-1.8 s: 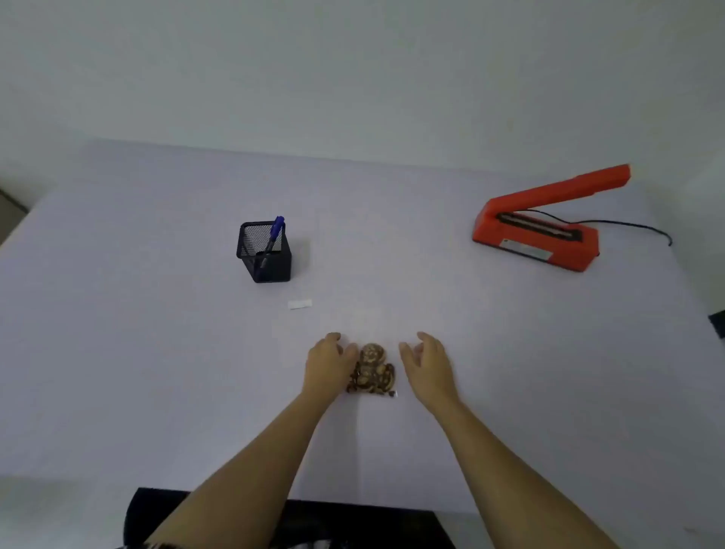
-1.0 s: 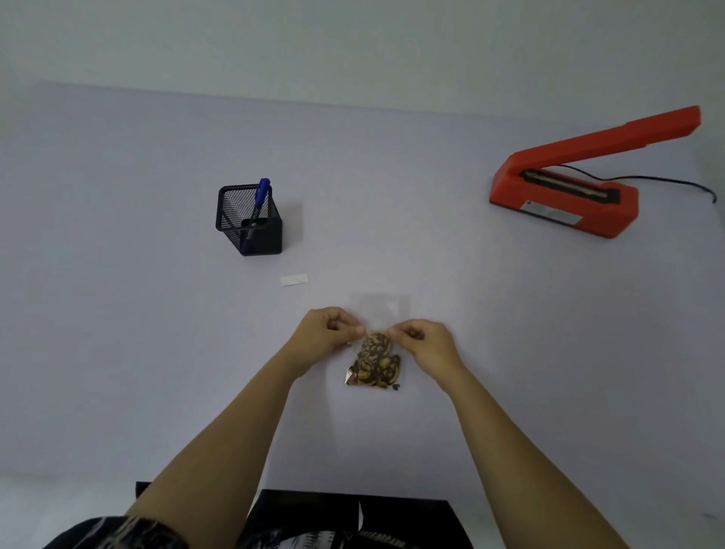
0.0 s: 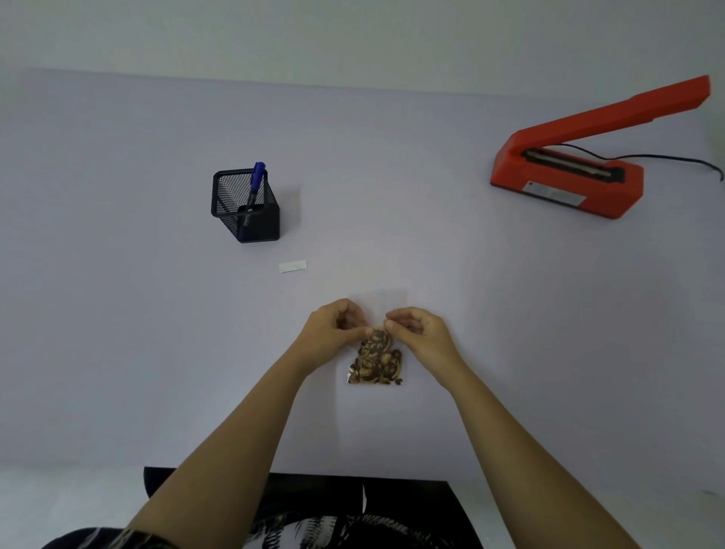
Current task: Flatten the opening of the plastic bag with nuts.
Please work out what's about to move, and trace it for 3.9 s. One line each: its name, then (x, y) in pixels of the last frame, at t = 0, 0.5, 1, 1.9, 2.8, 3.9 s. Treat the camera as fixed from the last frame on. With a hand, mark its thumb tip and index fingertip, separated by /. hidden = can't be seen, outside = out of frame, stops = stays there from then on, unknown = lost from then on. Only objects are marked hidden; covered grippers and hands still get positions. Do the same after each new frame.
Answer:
left hand: (371, 330)/(364, 323) (373, 333)/(374, 327) (369, 335)/(371, 331) (363, 321)/(364, 319) (363, 317)/(368, 314) (363, 321)/(371, 306)
right hand: (386, 324)/(387, 315) (385, 332)/(391, 320) (386, 332)/(387, 327) (399, 326)/(393, 316) (397, 322)/(392, 317) (403, 320)/(394, 305)

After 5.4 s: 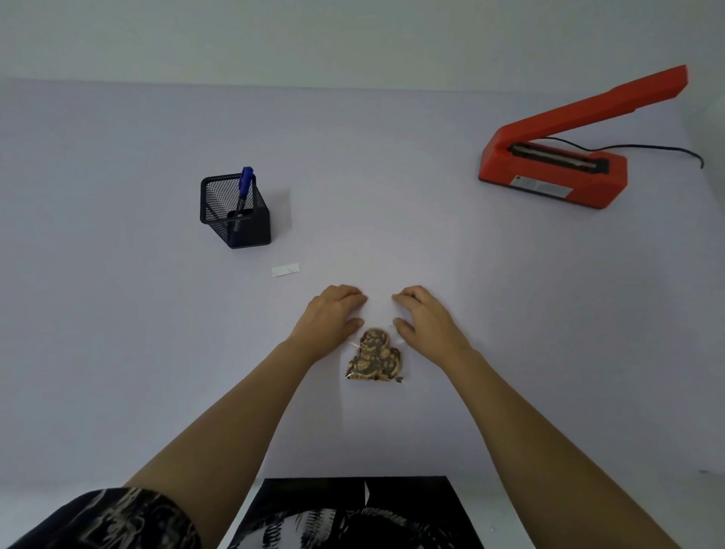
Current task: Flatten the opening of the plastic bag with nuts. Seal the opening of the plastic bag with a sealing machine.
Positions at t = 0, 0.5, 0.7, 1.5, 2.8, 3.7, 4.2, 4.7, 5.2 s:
clear plastic bag of nuts: (376, 344) (379, 346) (379, 346) (379, 346) (379, 346) (375, 348) (428, 334) (500, 332) (503, 341)
left hand: (360, 318)/(362, 294) (361, 312)/(362, 284) (377, 286)/(376, 259) (507, 172)/(481, 151) (460, 267)/(454, 226) (364, 320)/(364, 320) (434, 316)/(436, 326) (514, 307)/(519, 319) (522, 311)/(529, 329)
right hand: (398, 318)/(396, 293) (400, 311)/(402, 287) (423, 292)/(423, 269) (593, 215)/(626, 196) (594, 343)/(619, 327) (390, 317)/(389, 317) (463, 315)/(461, 314) (558, 310)/(550, 310) (572, 313)/(557, 319)

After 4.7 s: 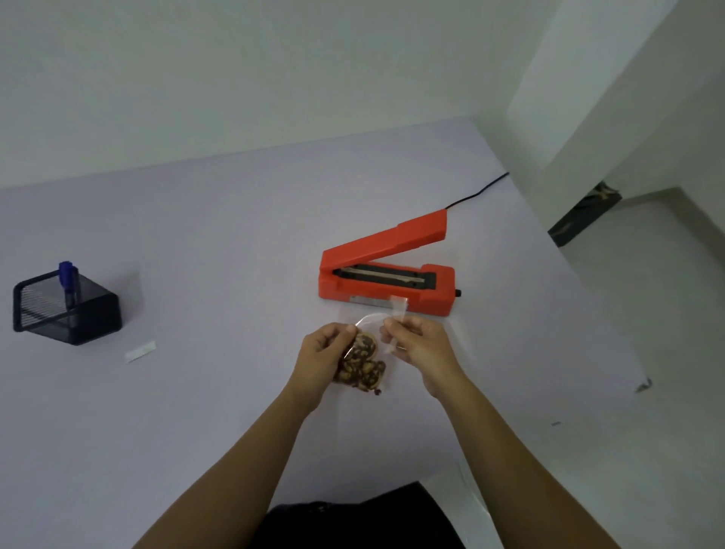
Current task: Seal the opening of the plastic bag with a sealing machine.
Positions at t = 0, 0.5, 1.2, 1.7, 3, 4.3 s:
clear plastic bag of nuts: (366, 351) (373, 357) (386, 319) (383, 316) stops
left hand: (352, 329)/(362, 338) (360, 330)/(371, 344) (372, 292)/(379, 306) (371, 290)/(376, 302) (374, 293)/(380, 309) (368, 300)/(375, 310)
right hand: (388, 320)/(382, 322) (398, 321)/(393, 328) (417, 179)/(414, 167) (424, 196)/(424, 197) (436, 248)/(439, 236) (434, 249)/(434, 226)

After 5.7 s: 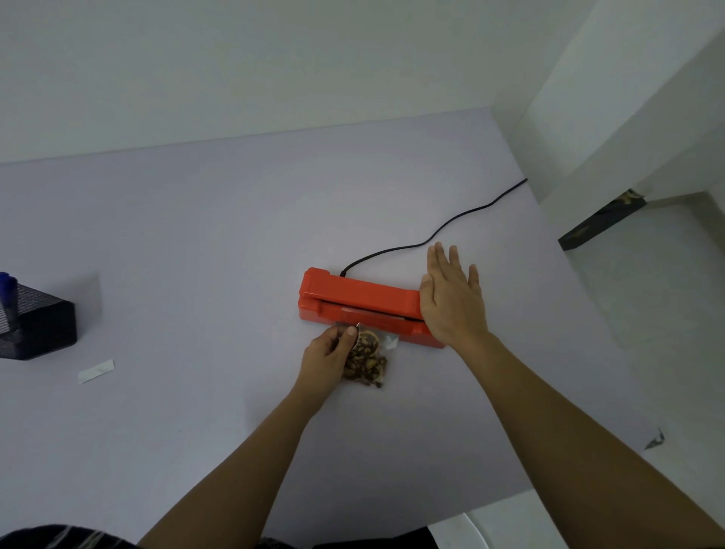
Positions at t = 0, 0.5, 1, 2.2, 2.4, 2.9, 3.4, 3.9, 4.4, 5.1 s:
clear plastic bag of nuts: (368, 345) (373, 345) (375, 346) (374, 346) (374, 352) (377, 347) (385, 346) (389, 348) (392, 350) (399, 342)
left hand: (352, 327)/(359, 339) (356, 326)/(364, 338) (358, 327)/(364, 335) (358, 325)/(363, 340) (357, 324)/(366, 341) (351, 317)/(357, 333) (361, 304)/(364, 321) (368, 305)/(371, 325) (379, 307)/(376, 316) (390, 329)/(383, 318)
right hand: (430, 276)/(436, 245) (428, 240)/(436, 205) (431, 289)/(433, 245) (426, 334)/(455, 281) (418, 349)/(449, 283) (417, 344)/(449, 288) stops

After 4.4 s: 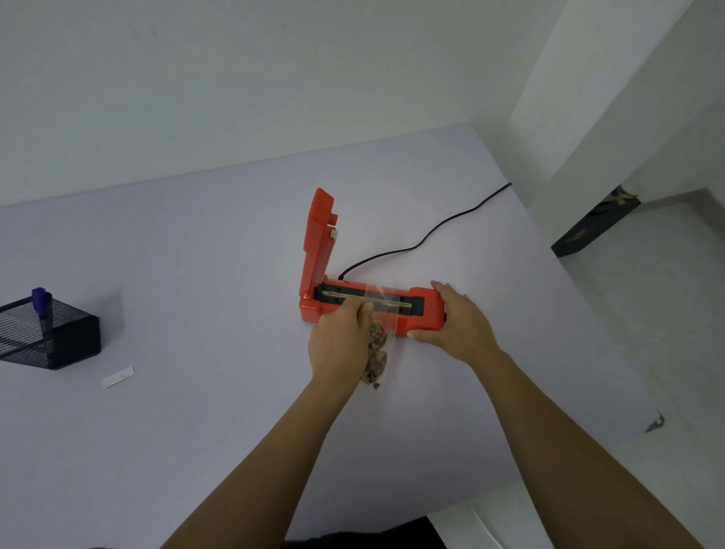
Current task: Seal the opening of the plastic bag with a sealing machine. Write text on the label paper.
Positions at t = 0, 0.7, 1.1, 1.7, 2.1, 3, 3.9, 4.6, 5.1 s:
clear plastic bag of nuts: (377, 337) (383, 329) (384, 328) (381, 325) (354, 368) (231, 435) (235, 432) stops
left hand: (364, 299)/(363, 309) (374, 319)/(369, 310) (378, 342)/(371, 334) (371, 324)/(362, 319) (325, 337)/(337, 346) (201, 417)/(212, 424) (192, 412)/(201, 419) (177, 410)/(186, 411) (105, 380)/(115, 383)
right hand: (406, 335)/(433, 284) (405, 335)/(432, 282) (404, 336)/(431, 284) (407, 336)/(431, 284) (409, 336)/(446, 277) (240, 387)/(237, 388) (252, 390)/(255, 383) (259, 374)/(264, 368) (193, 345)/(195, 341)

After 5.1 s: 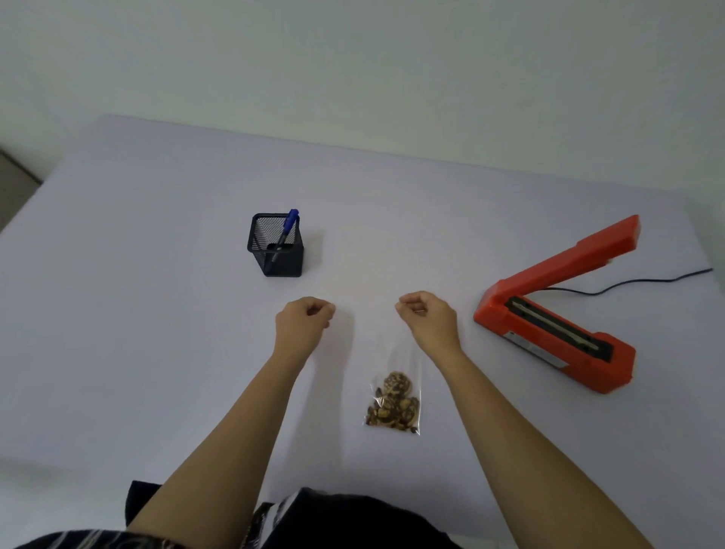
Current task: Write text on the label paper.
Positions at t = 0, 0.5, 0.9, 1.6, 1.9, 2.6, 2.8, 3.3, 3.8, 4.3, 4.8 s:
blue marker pen: (283, 235) (283, 235) (283, 233) (294, 184) (323, 200) (332, 232) (361, 216) (347, 275) (355, 282) (342, 288) (341, 290)
small blue pen cap: hidden hidden hidden (261, 214) hidden hidden hidden (234, 330) stops
left hand: (326, 302)/(329, 308) (250, 253)/(250, 261) (248, 237)/(256, 251) (267, 212)/(267, 206) (295, 221)/(291, 223) (306, 255)/(311, 266) (288, 286)/(291, 295) (234, 330)/(232, 338) (276, 315)/(275, 304) (297, 306)/(296, 293) (295, 302)/(295, 307)
right hand: (398, 302)/(398, 300) (323, 244)/(327, 243) (284, 210)/(290, 205) (312, 146)/(310, 147) (317, 170)/(316, 192) (341, 222)/(332, 232) (352, 207)/(344, 224) (311, 258)/(325, 273) (329, 262)/(320, 281) (310, 273)/(313, 297) (309, 274)/(315, 298)

